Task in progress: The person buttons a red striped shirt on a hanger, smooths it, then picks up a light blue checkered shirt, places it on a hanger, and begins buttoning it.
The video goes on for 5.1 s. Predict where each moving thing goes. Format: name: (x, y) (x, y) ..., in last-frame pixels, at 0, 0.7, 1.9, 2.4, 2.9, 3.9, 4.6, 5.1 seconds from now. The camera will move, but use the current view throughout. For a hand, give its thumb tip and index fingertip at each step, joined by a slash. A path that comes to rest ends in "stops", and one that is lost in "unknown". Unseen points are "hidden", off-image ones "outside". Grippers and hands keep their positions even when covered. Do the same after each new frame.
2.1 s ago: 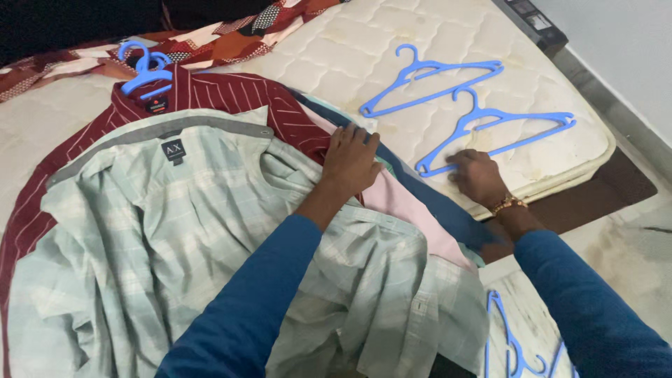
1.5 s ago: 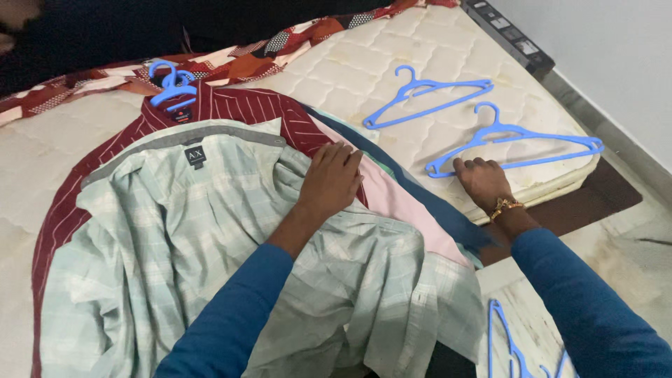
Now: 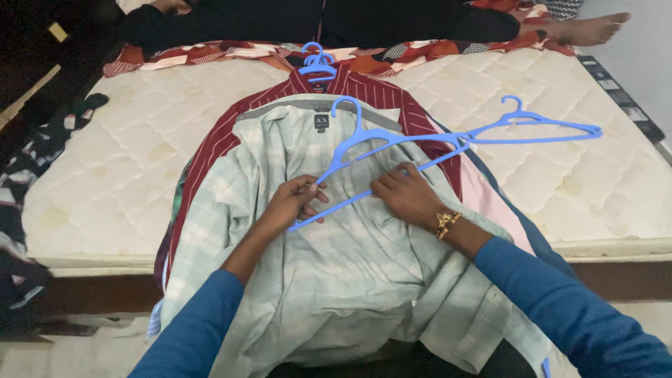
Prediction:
blue plastic hanger: (370, 138) (376, 130) (360, 123) (345, 109) (301, 115) (315, 109) (322, 116) (322, 116)
light blue checkered shirt: (336, 242) (329, 232) (321, 234) (330, 227) (324, 227) (338, 216) (334, 236) (335, 240)
left hand: (316, 186)/(324, 188) (253, 145)/(237, 146) (344, 172)/(357, 136) (327, 153)/(319, 160) (284, 157)/(261, 120) (294, 163)/(275, 125) (325, 163)/(313, 158) (322, 167)/(323, 160)
right hand: (383, 197)/(375, 187) (393, 182)/(382, 173) (356, 171)/(358, 168) (346, 154)/(344, 151) (310, 160)/(300, 153) (395, 85)/(400, 88) (339, 166)/(345, 168) (335, 175)/(339, 180)

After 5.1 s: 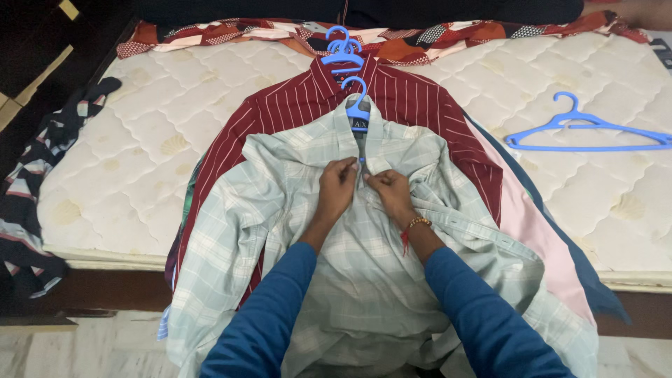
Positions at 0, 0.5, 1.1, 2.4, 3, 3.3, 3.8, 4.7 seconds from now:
left hand: (353, 168)/(354, 159) (360, 176)/(357, 177) (359, 180)/(360, 181) (354, 187)/(355, 181) (349, 179)/(349, 183) (347, 180)/(346, 183) (347, 176)/(347, 181) (310, 164)/(306, 125)
right hand: (366, 176)/(370, 181) (372, 181)/(373, 183) (366, 180)/(365, 184) (361, 183)/(361, 183) (359, 185)/(358, 184) (358, 186)/(357, 184) (357, 185)/(357, 184) (391, 165)/(394, 132)

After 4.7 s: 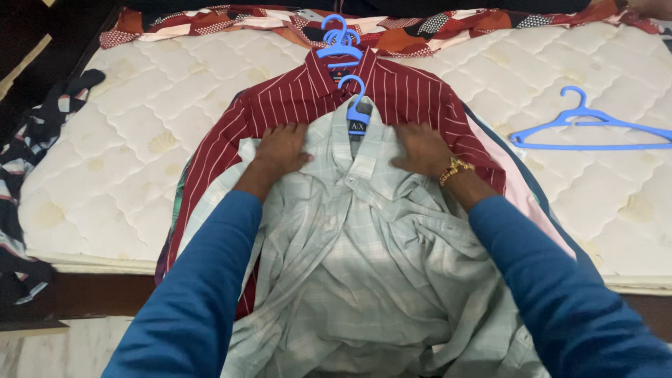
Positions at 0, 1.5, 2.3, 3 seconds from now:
blue plastic hanger: (358, 117) (375, 77) (345, 60) (347, 63)
light blue checkered shirt: (362, 242) (377, 230) (358, 201) (358, 210)
left hand: (310, 164)/(305, 123) (262, 144)/(259, 138) (269, 115)/(249, 120) (295, 231)/(286, 217)
right hand: (394, 165)/(397, 131) (498, 116)/(494, 101) (423, 97)/(441, 99) (413, 198)/(415, 179)

